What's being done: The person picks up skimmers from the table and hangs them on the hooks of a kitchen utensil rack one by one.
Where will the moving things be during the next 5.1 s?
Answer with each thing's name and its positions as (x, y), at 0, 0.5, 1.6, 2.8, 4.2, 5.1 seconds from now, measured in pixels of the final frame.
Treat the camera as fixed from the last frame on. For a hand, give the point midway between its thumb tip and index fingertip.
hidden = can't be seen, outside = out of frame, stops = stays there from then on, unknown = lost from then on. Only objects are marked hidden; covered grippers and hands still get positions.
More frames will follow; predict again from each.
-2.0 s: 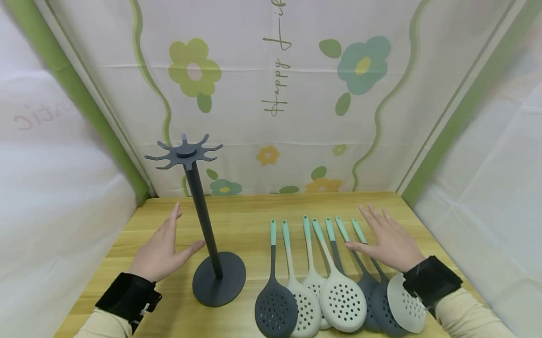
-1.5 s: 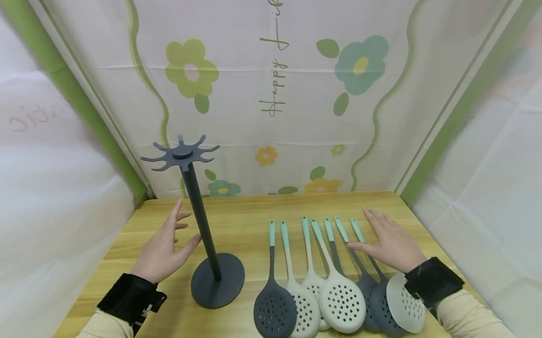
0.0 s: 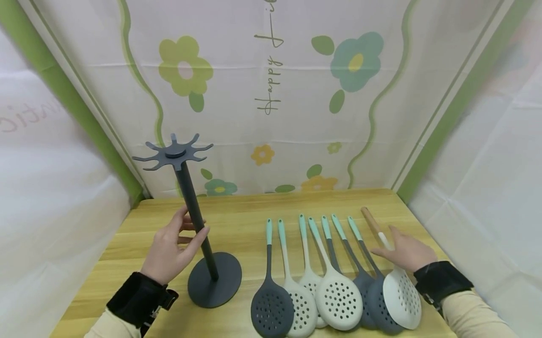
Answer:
white skimmer with wooden handle: (396, 272) (396, 272) (396, 272) (390, 260) (391, 259) (386, 257)
right hand: (384, 240) (393, 247) (390, 262) (394, 258) (393, 252) (387, 246)

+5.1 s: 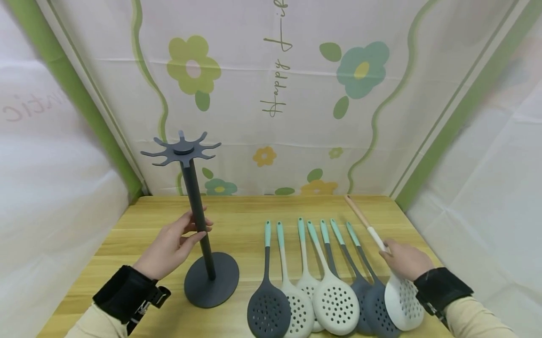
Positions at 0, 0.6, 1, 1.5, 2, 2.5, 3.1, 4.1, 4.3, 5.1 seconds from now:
white skimmer with wooden handle: (390, 261) (386, 258) (382, 256) (377, 253) (372, 250) (368, 246) (364, 242) (361, 242) (359, 240) (351, 226)
right hand: (385, 252) (381, 251) (377, 250) (371, 249) (367, 245) (364, 243) (362, 242) (359, 242) (358, 241) (352, 229)

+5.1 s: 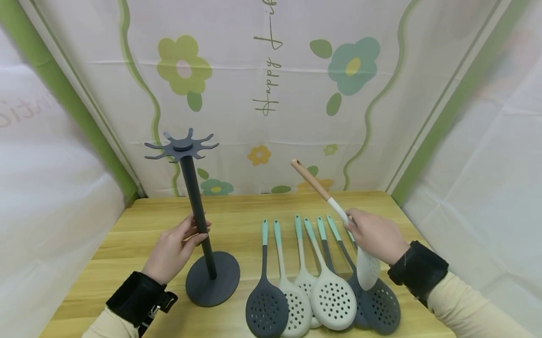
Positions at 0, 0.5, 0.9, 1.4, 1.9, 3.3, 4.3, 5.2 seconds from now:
white skimmer with wooden handle: (346, 222) (342, 219) (339, 216) (333, 214) (330, 213) (324, 213) (314, 213) (307, 211)
right hand: (347, 225) (342, 224) (340, 222) (335, 220) (332, 221) (324, 219) (314, 223) (305, 223)

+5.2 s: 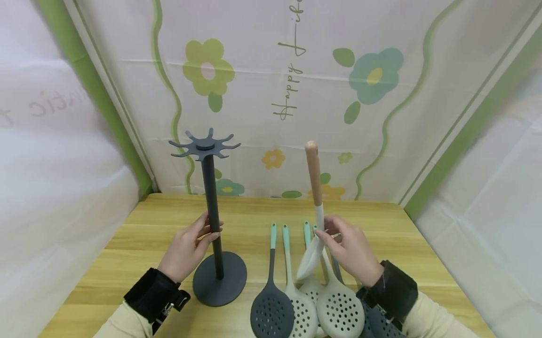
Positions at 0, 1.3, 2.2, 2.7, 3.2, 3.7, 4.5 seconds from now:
white skimmer with wooden handle: (320, 218) (304, 214) (295, 213) (291, 212) (286, 211) (283, 211) (279, 212)
right hand: (317, 230) (303, 227) (295, 226) (290, 225) (286, 224) (282, 223) (278, 224)

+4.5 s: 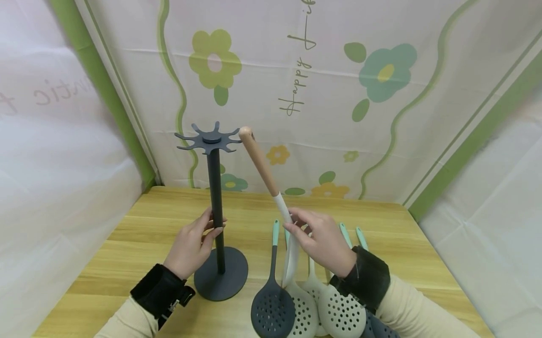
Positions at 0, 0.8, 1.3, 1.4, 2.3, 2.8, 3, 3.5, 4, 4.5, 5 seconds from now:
white skimmer with wooden handle: (285, 210) (278, 212) (271, 214) (268, 214) (252, 214) (245, 214) (243, 213) (247, 211) (249, 209) stops
right hand: (283, 222) (275, 223) (268, 225) (266, 226) (247, 230) (239, 230) (238, 229) (242, 228) (244, 224) (261, 223) (287, 229)

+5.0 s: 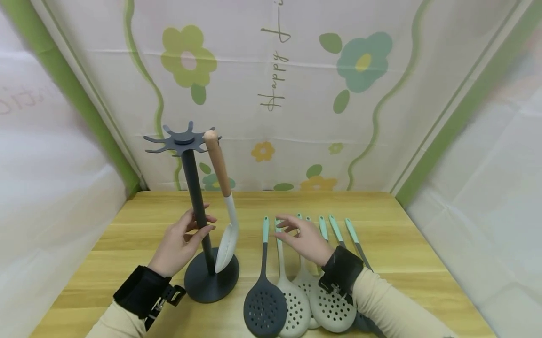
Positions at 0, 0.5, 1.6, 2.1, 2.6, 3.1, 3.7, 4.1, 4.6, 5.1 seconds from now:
right hand: (274, 227) (285, 229) (306, 231) (312, 233) (319, 236) (324, 238) (335, 238) (343, 241) (355, 243) (362, 252)

